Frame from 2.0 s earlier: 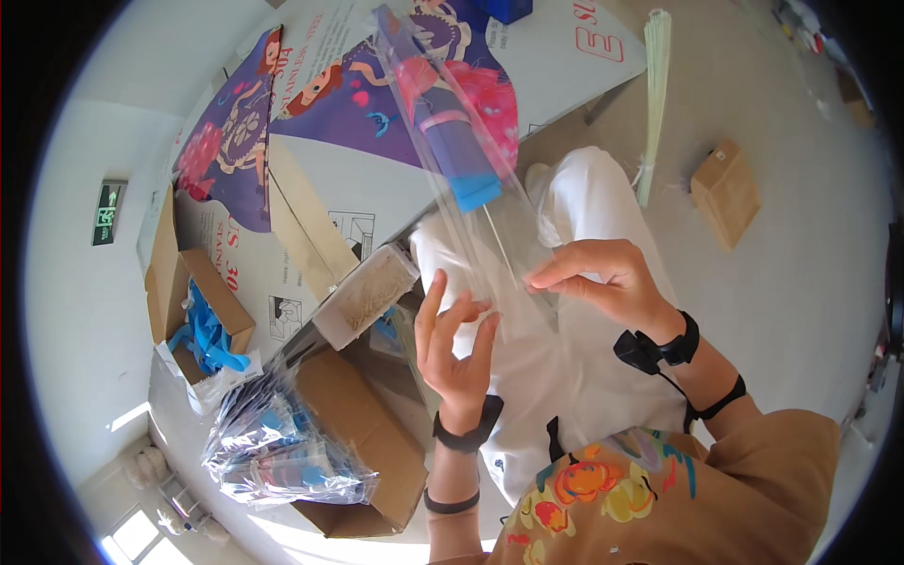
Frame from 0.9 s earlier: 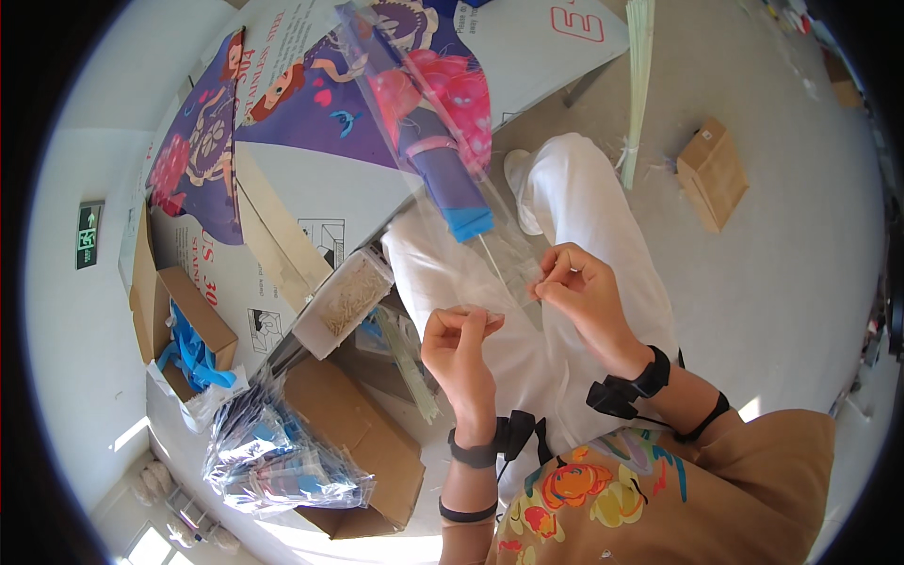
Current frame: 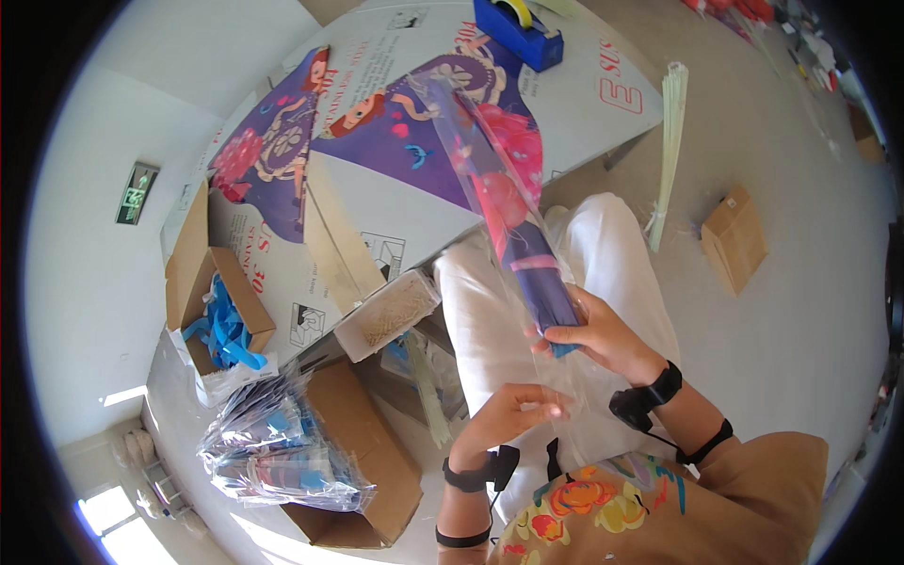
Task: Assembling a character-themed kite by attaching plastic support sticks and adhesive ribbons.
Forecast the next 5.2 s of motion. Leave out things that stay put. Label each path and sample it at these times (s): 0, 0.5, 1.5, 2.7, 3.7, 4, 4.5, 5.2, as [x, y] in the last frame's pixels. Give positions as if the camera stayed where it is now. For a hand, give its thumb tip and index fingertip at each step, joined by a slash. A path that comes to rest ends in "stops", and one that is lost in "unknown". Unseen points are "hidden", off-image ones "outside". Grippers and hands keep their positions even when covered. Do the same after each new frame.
rolled kite in clear plastic sleeve: [514, 233] [295, 457] [379, 537] stops
purple princess kite sheet: [424, 127] [424, 127] [424, 127] [448, 112] [444, 113] [440, 111] stops
left hand: [545, 385]/[555, 382] [342, 482]/[327, 463] [405, 373]/[400, 367] [501, 194]/[504, 205] [517, 204]/[527, 227] [487, 176]/[519, 181] [509, 190]/[528, 191] [500, 172]/[509, 180]
right hand: [552, 330]/[541, 298] [529, 378]/[506, 354] [546, 324]/[538, 308] [567, 184]/[535, 152] [523, 145]/[526, 139] [514, 147]/[530, 139] [537, 166]/[523, 159] [527, 174]/[512, 151]

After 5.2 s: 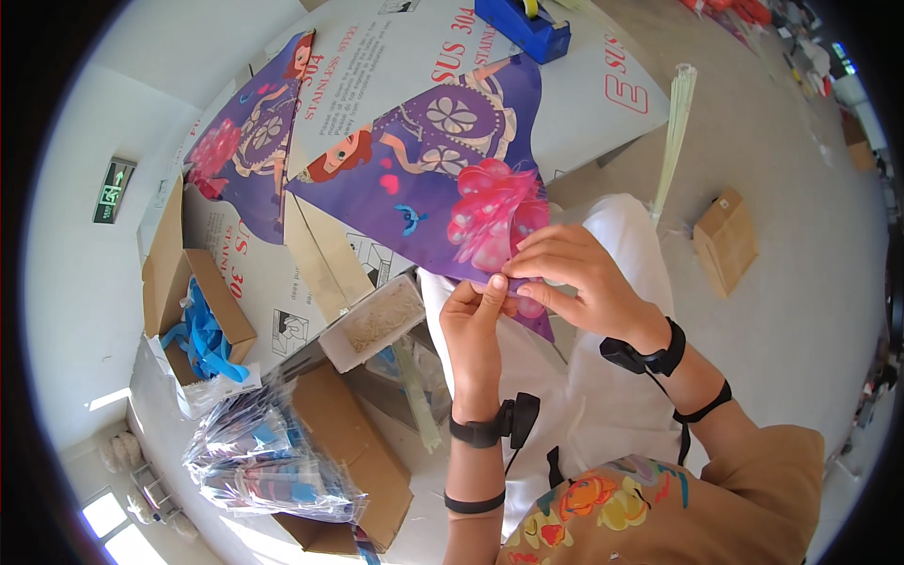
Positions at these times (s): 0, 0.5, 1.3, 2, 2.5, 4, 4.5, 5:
purple princess kite sheet: [438, 172] [437, 172] [435, 173] [446, 193] [429, 173] [448, 174] stops
left hand: [497, 275]/[504, 282] [512, 280]/[512, 289] [507, 276]/[510, 275] [557, 329]/[551, 329] [572, 346]/[566, 344] [428, 232]/[423, 198] [403, 240]/[387, 204] [362, 260]/[332, 235]
right hand: [525, 293]/[515, 270] [522, 284]/[517, 274] [526, 282]/[516, 265] [478, 65]/[483, 77] [338, 38]/outside [442, 216]/[433, 192] [503, 172]/[510, 140] [552, 147]/[581, 113]

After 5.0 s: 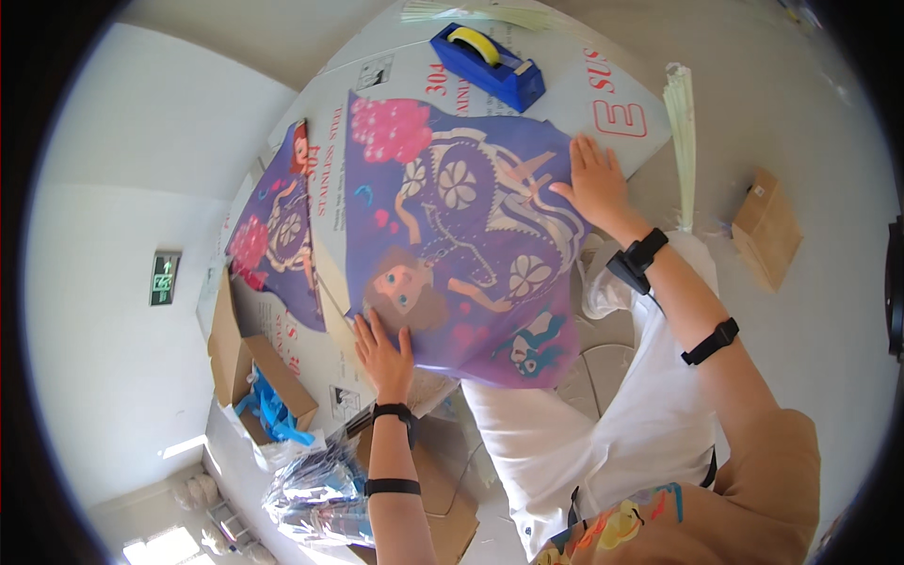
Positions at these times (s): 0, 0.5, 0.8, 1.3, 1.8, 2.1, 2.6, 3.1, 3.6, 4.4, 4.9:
left hand: [398, 331]/[367, 312] [456, 292]/[428, 264] [407, 319]/[375, 301] [407, 307]/[365, 307] [389, 309]/[355, 314] [461, 380]/[432, 347] [583, 455]/[571, 394] [584, 447]/[578, 403] [602, 454]/[582, 410] [418, 443]/[419, 431] [493, 453]/[485, 452]
right hand: [553, 186]/[574, 140] [468, 282]/[450, 244] [547, 190]/[556, 141] [573, 173]/[582, 125] [563, 145]/[587, 95] [512, 216]/[530, 103] [456, 395]/[439, 336] [480, 390]/[459, 324] [506, 294]/[481, 293] [522, 366]/[501, 360] [627, 360]/[616, 354]

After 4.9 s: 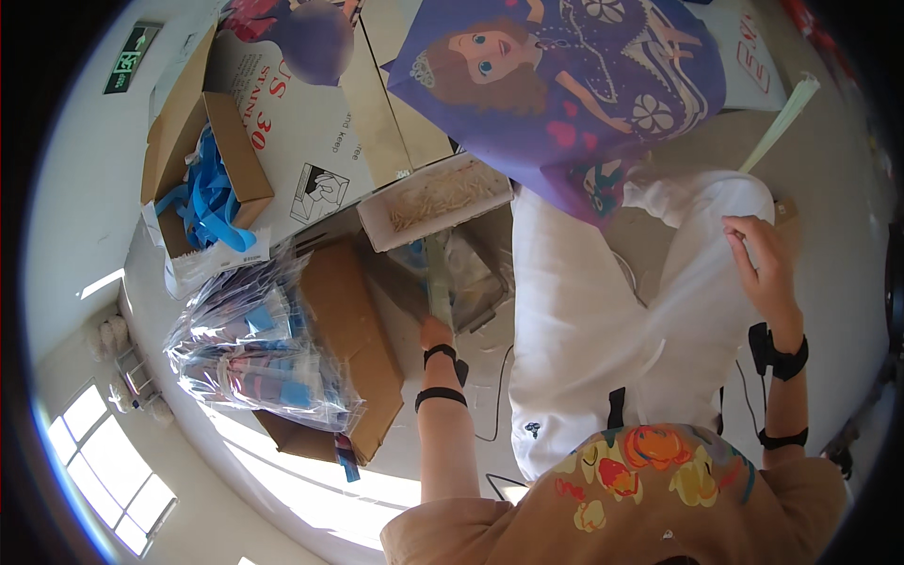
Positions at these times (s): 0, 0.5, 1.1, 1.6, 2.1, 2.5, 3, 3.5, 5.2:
thin white plastic support stick: hidden hidden [423, 312] [391, 366] [614, 255] [739, 117] [674, 123] [668, 140] [689, 217]
left hand: [446, 325]/[436, 321] [440, 333]/[435, 336] [424, 357]/[423, 356] [354, 440]/[355, 442] [428, 312]/[431, 305] [441, 194]/[435, 191] [448, 192]/[434, 191] [452, 192]/[447, 190] [497, 177]/[510, 151]
right hand: [733, 233]/[730, 221] [728, 234]/[723, 221] [729, 232]/[728, 218] [732, 253]/[733, 235] [644, 257]/[625, 244] [798, 174]/[789, 156] [742, 168]/[734, 148] [729, 178]/[721, 159] [734, 238]/[739, 233]

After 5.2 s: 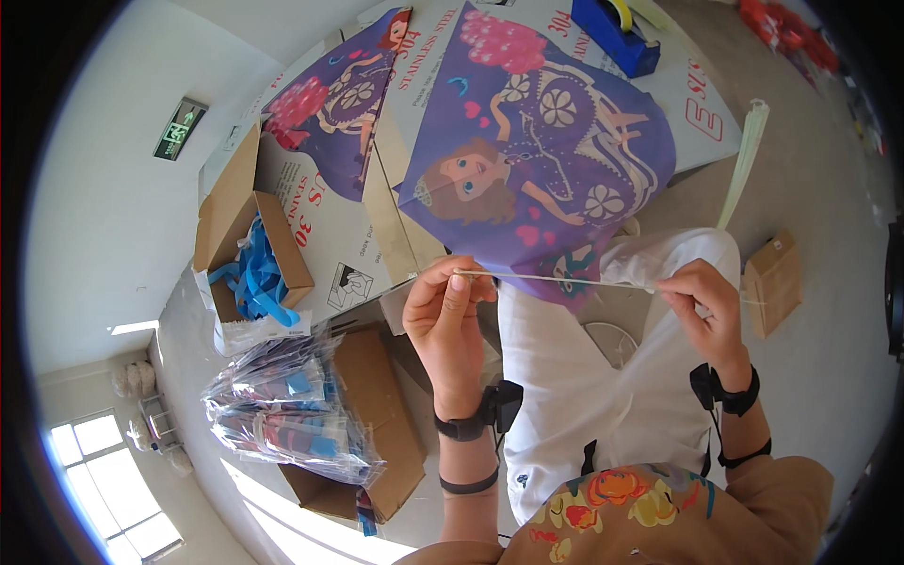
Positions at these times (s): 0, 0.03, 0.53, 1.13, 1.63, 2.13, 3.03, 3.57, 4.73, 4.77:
thin white plastic support stick: [600, 284] [601, 284] [617, 262] [598, 216] [529, 151] [514, 177] [512, 213] [516, 222] [564, 219] [562, 219]
left hand: [456, 277]/[463, 260] [457, 277]/[464, 261] [463, 266]/[466, 248] [437, 246]/[437, 228] [378, 209]/[383, 206] [496, 194]/[496, 191] [477, 231]/[478, 222] [485, 244]/[483, 233] [425, 303]/[428, 299] [426, 304]/[429, 299]
right hand: [667, 291]/[665, 286] [667, 291]/[666, 286] [688, 271]/[684, 264] [661, 217]/[650, 207] [543, 150]/[537, 145] [525, 176]/[522, 170] [507, 222]/[509, 217] [507, 239]/[514, 230] [569, 205]/[569, 205] [567, 218]/[567, 217]

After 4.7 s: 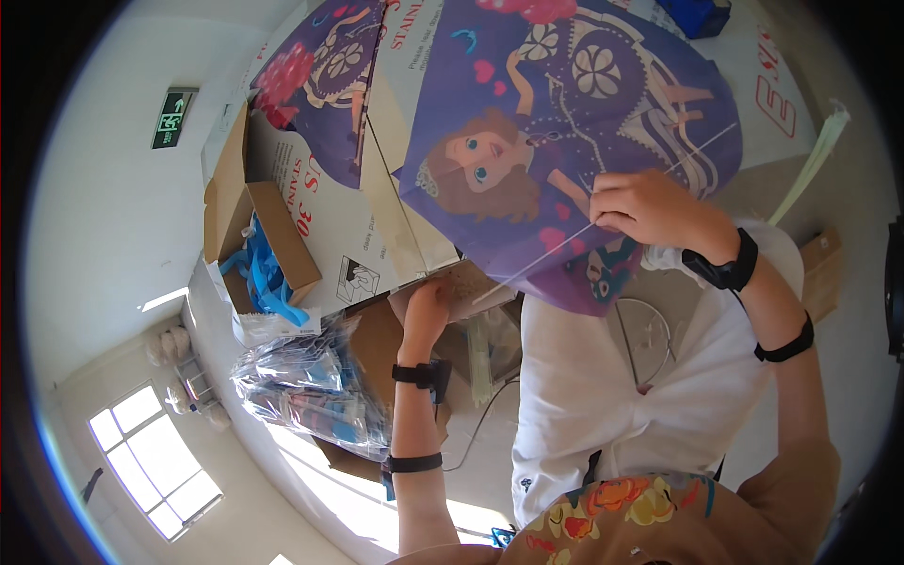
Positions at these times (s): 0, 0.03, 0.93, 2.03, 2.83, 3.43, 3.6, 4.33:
thin white plastic support stick: [600, 220] [598, 221] [597, 185] [595, 192] [589, 201] [542, 155] [542, 150] [548, 146]
left hand: [442, 288]/[446, 281] [443, 287]/[447, 280] [465, 281]/[468, 279] [416, 283]/[416, 267] [411, 276]/[409, 257] [465, 211]/[457, 197] [451, 210]/[444, 184] [456, 214]/[450, 184]
right hand: [609, 203]/[609, 202] [604, 220]/[605, 218] [607, 184]/[608, 180] [592, 196]/[593, 194] [589, 201]/[588, 198] [527, 162]/[516, 161] [528, 155]/[521, 156] [542, 150]/[536, 148]

